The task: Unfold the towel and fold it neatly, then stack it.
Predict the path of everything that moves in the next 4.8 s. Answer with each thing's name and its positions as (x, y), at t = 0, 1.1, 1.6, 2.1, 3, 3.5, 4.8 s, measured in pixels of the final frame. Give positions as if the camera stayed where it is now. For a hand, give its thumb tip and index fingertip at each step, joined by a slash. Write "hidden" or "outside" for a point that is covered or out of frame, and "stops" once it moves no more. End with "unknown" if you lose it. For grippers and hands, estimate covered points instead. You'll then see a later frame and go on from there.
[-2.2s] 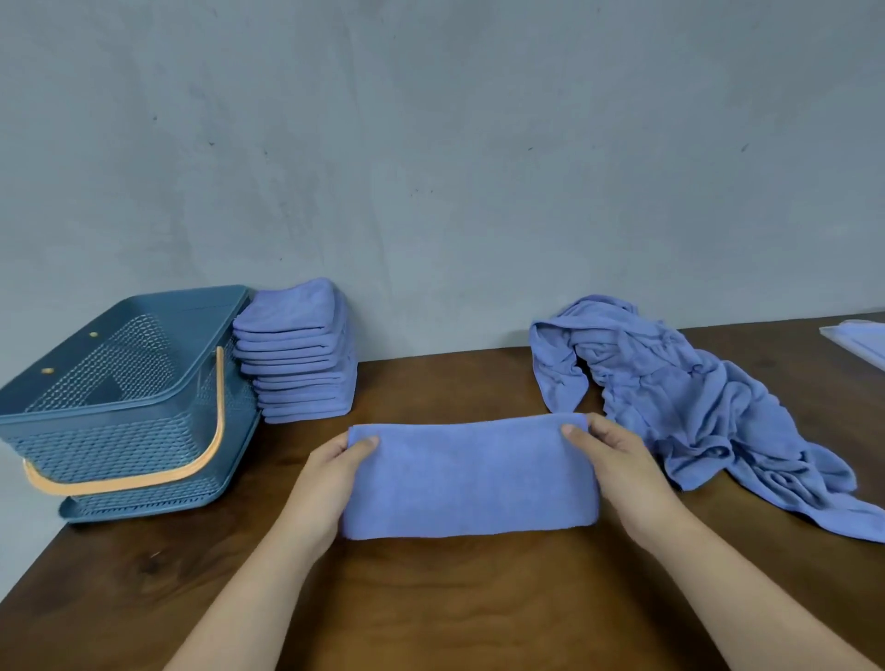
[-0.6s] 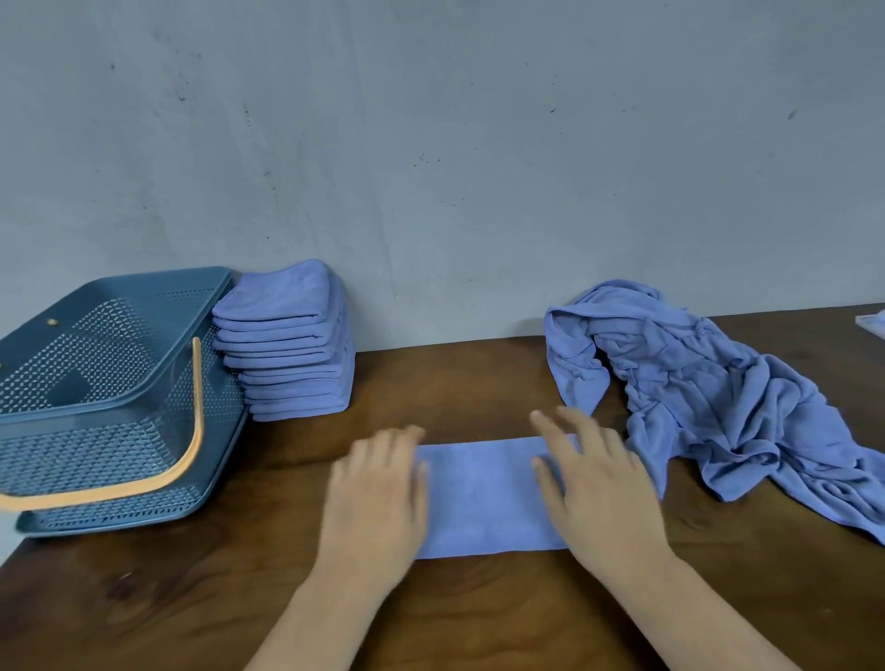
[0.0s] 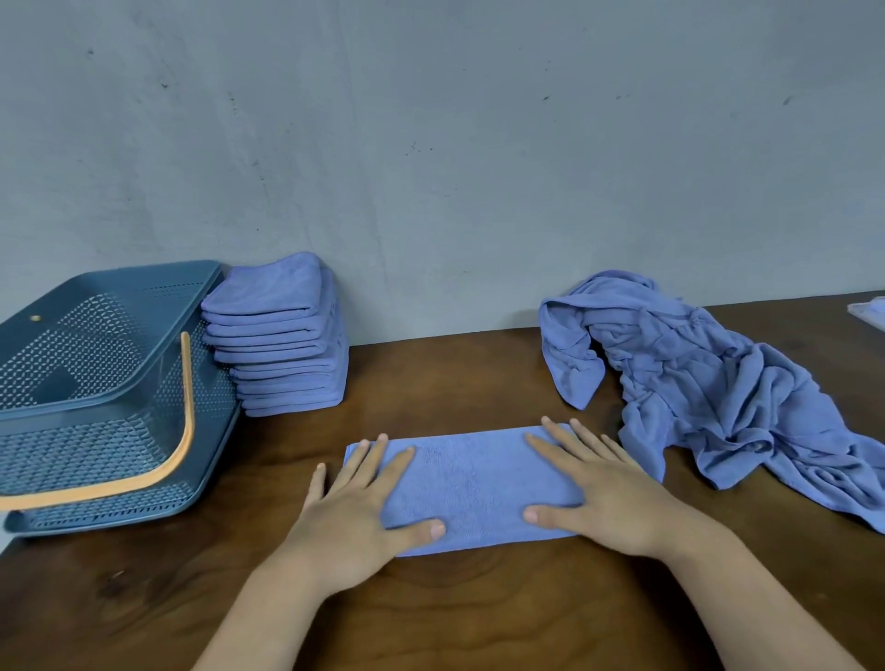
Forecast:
blue microfiber towel: (473, 490) (484, 504) (476, 496) (508, 476) (470, 484) (438, 485) (449, 482)
left hand: (442, 520)/(413, 443) (516, 530)/(510, 459) (504, 510)/(493, 447) (475, 502)/(460, 439) (435, 450)/(449, 434) (426, 439)/(414, 409) (457, 477)/(463, 441)
right hand: (529, 511)/(526, 432) (554, 460)/(579, 459) (527, 466)/(516, 430) (569, 450)/(558, 399) (489, 427)/(489, 374) (457, 497)/(426, 445) (471, 485)/(466, 483)

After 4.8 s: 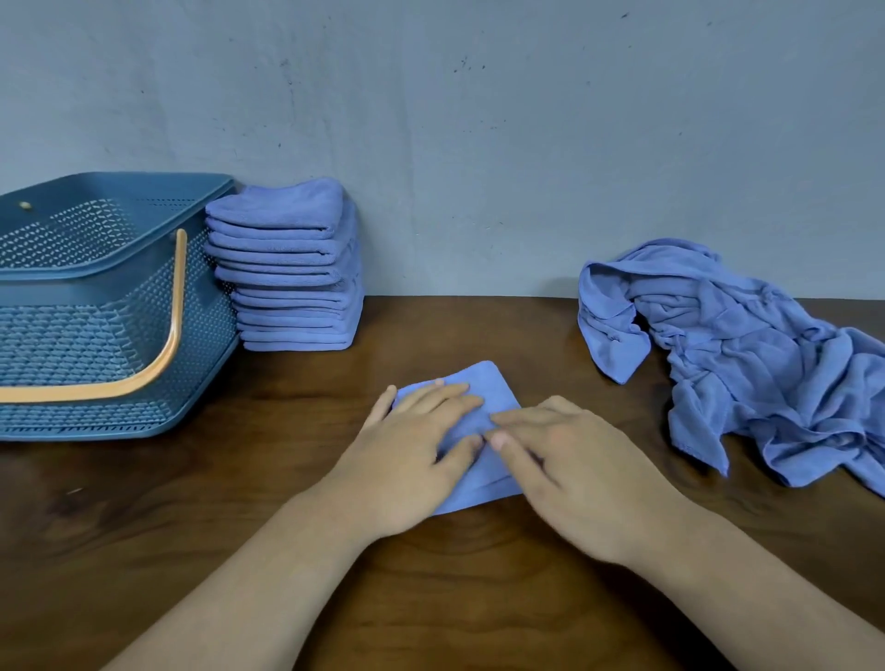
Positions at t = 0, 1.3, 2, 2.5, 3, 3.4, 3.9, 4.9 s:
blue microfiber towel: (467, 436) (480, 421) (490, 428) (484, 404) (378, 352) (203, 236) (271, 179) (278, 187)
left hand: (477, 432)/(486, 395) (458, 396)/(429, 376) (431, 397)/(441, 380) (441, 356)/(417, 330) (297, 298)/(331, 331) (196, 305)/(227, 305) (275, 316)/(291, 311) (338, 323)/(350, 317)
right hand: (497, 435)/(487, 441) (506, 422)/(522, 326) (544, 425)/(572, 395) (520, 363)/(533, 332) (421, 291)/(434, 233) (249, 170)/(208, 123) (307, 165)/(310, 161) (458, 328)/(450, 336)

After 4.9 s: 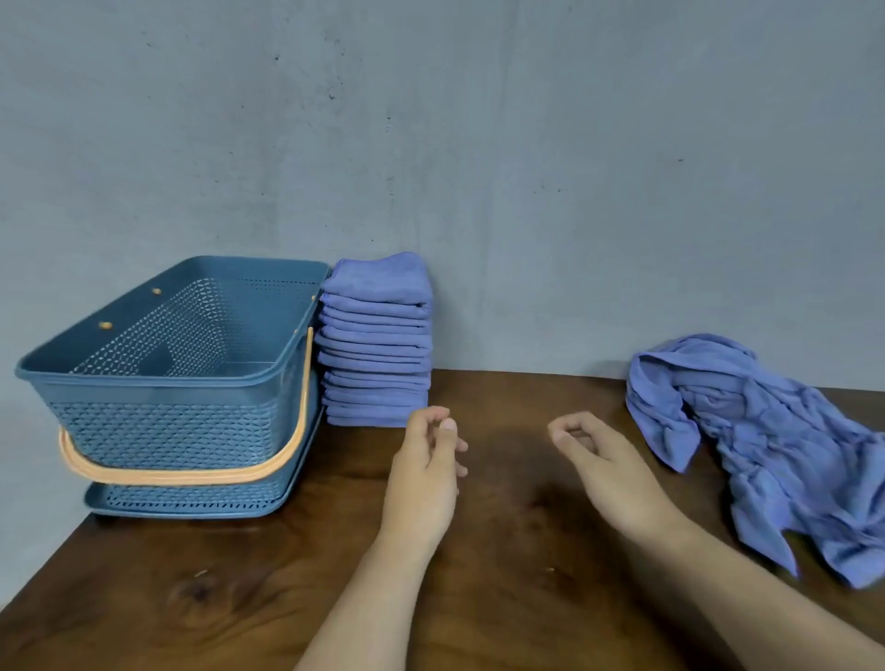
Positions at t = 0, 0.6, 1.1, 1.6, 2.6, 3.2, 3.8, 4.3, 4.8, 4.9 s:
blue Yoga Fitness towel: (660, 385) (687, 394) (679, 402) (685, 438) (591, 594) (581, 611) (558, 588) (547, 569) (545, 567) (540, 561)
left hand: (443, 417)/(451, 410) (558, 506)/(566, 486) (553, 507)/(563, 487) (558, 501)/(569, 490) (613, 534)/(637, 539) (523, 490)/(524, 496) (455, 473)/(451, 414) (519, 495)/(500, 461) (488, 472)/(477, 441) (471, 455)/(464, 430)
right hand: (551, 426)/(543, 432) (684, 467)/(671, 445) (613, 504)/(600, 474) (637, 484)/(640, 445) (612, 502)/(606, 503) (637, 500)/(647, 498) (651, 505)/(637, 480) (631, 490)/(623, 467) (625, 505)/(619, 460) (633, 475)/(635, 438)

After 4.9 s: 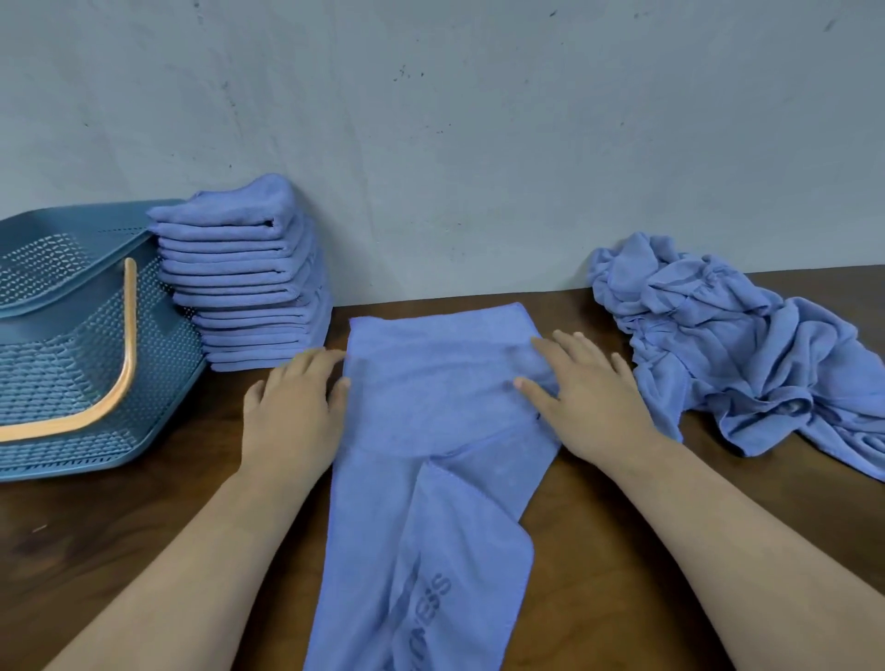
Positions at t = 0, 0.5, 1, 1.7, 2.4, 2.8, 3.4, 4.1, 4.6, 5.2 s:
blue Yoga Fitness towel: (436, 477) (428, 492) (455, 535) (479, 600) (491, 576) (492, 565) (492, 566) (501, 616) (490, 502) (481, 470)
left hand: (345, 378)/(343, 355) (414, 420)/(416, 400) (373, 405)/(388, 399) outside outside outside outside outside/(270, 644) (270, 407)/(302, 435) (468, 419)/(454, 369)
right hand: (517, 374)/(530, 340) (454, 484)/(477, 487) (641, 552)/(622, 547) (701, 640)/(681, 592) (763, 580)/outside (756, 572)/(773, 657) (742, 572)/(758, 650) (776, 596)/(735, 623) (646, 388)/(642, 432) (496, 415)/(486, 368)

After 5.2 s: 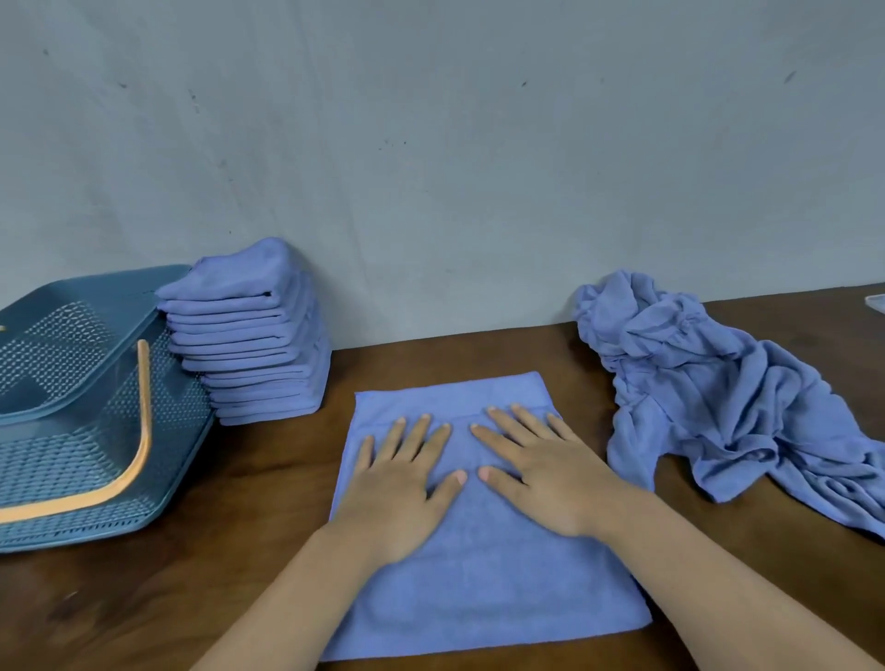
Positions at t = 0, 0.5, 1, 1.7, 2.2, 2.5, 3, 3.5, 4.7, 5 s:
blue Yoga Fitness towel: (473, 519) (476, 602) (470, 585) (467, 565) (465, 546) (467, 549) (469, 548) (472, 549) (463, 550) (471, 557)
left hand: (459, 471)/(446, 419) (465, 579)/(446, 490) (375, 490)/(378, 444) (350, 497)/(345, 505) (355, 471)/(357, 441) (343, 478)/(363, 470) (356, 475)/(365, 446) (361, 470)/(356, 431) (370, 465)/(369, 430) (416, 522)/(409, 455)
right hand: (484, 467)/(475, 418) (490, 585)/(479, 498) (504, 483)/(488, 438) (539, 483)/(551, 480) (542, 441)/(531, 419) (555, 437)/(544, 418) (551, 421)/(547, 414) (549, 425)/(544, 423) (503, 473)/(504, 419) (505, 469)/(505, 417)

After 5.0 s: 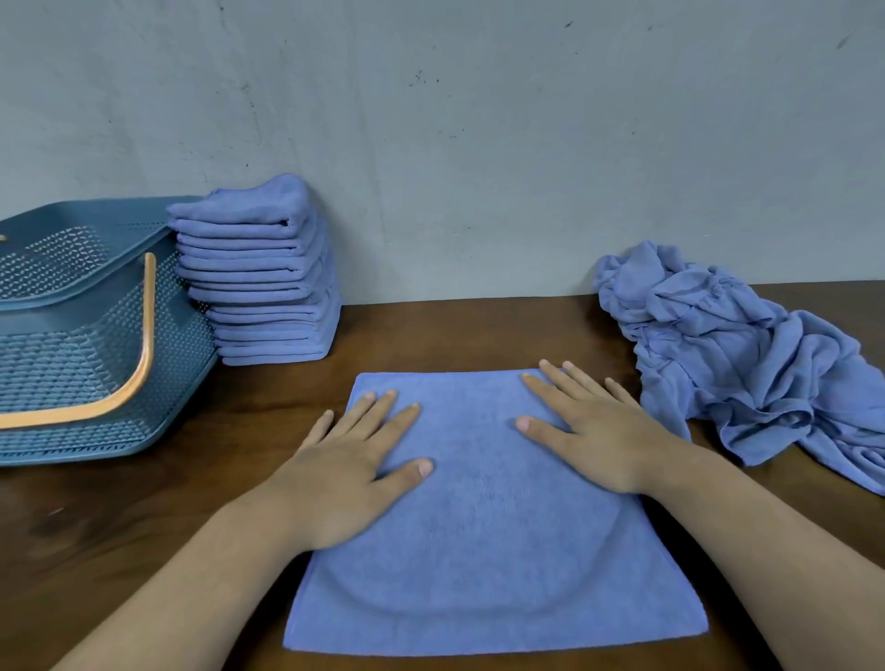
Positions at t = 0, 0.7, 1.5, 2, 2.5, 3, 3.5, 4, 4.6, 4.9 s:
blue Yoga Fitness towel: (481, 505) (483, 511) (480, 511) (483, 503) (487, 478) (496, 507) (489, 467) (481, 461) (467, 463) (462, 464)
left hand: (427, 461)/(422, 399) (465, 579)/(443, 465) (504, 663)/(483, 651) outside/(508, 620) (380, 527)/(376, 537) (361, 496)/(360, 509) (386, 415)/(383, 377) (369, 403)/(378, 394) (375, 418)/(337, 385) (365, 429)/(341, 375)
right hand: (523, 416)/(523, 371) (550, 565)/(542, 455) (575, 627)/(545, 650) (551, 627)/(537, 623) (614, 497)/(600, 507) (637, 449)/(624, 501) (576, 409)/(578, 354) (582, 398)/(568, 386) (535, 422)/(523, 386) (508, 466)/(492, 411)

